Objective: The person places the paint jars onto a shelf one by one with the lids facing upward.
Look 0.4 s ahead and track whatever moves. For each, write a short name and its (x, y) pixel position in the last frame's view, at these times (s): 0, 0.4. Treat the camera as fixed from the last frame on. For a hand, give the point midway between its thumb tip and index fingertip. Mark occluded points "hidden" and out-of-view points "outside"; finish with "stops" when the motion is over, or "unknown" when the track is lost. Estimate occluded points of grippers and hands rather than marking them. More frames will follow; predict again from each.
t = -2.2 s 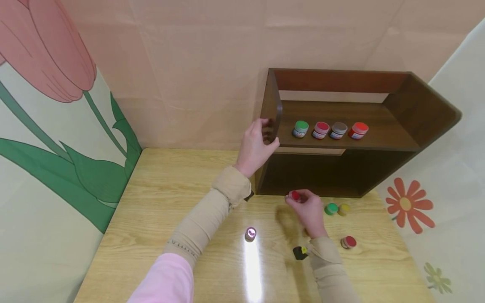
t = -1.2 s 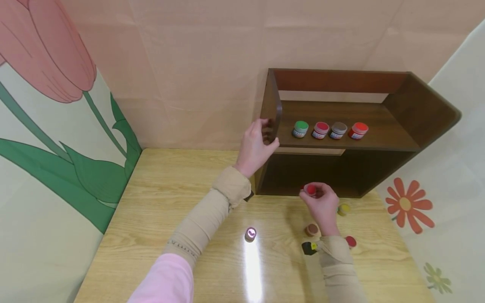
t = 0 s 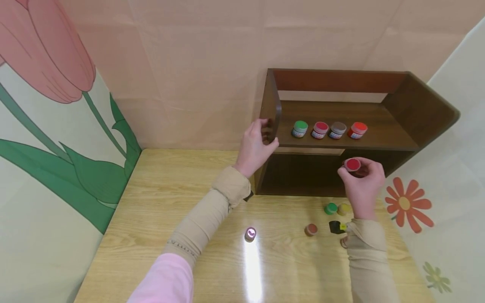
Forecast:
red-lidded paint jar: (352, 167) (370, 156)
right hand: (359, 163) (377, 152)

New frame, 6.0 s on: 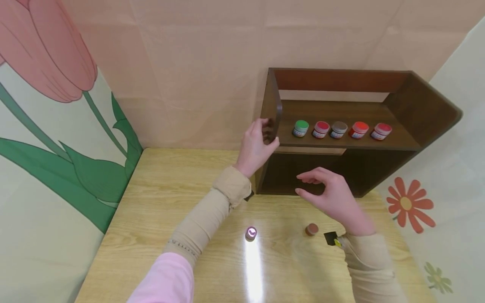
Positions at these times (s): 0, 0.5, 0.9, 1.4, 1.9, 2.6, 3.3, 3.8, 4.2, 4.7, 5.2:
magenta-lidded paint jar: (251, 233) (251, 233) (251, 233) (251, 233) (251, 233) (251, 233) (258, 222) (264, 215) (269, 210) (272, 203) (274, 197)

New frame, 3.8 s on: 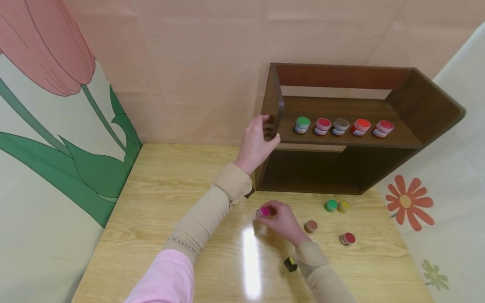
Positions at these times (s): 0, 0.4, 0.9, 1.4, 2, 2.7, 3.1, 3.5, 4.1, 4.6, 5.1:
magenta-lidded paint jar: (264, 212) (268, 207) (272, 200) (274, 195) (277, 188) (278, 179) stops
right hand: (272, 215) (276, 209) (281, 202) (283, 196) (286, 188) (288, 179) stops

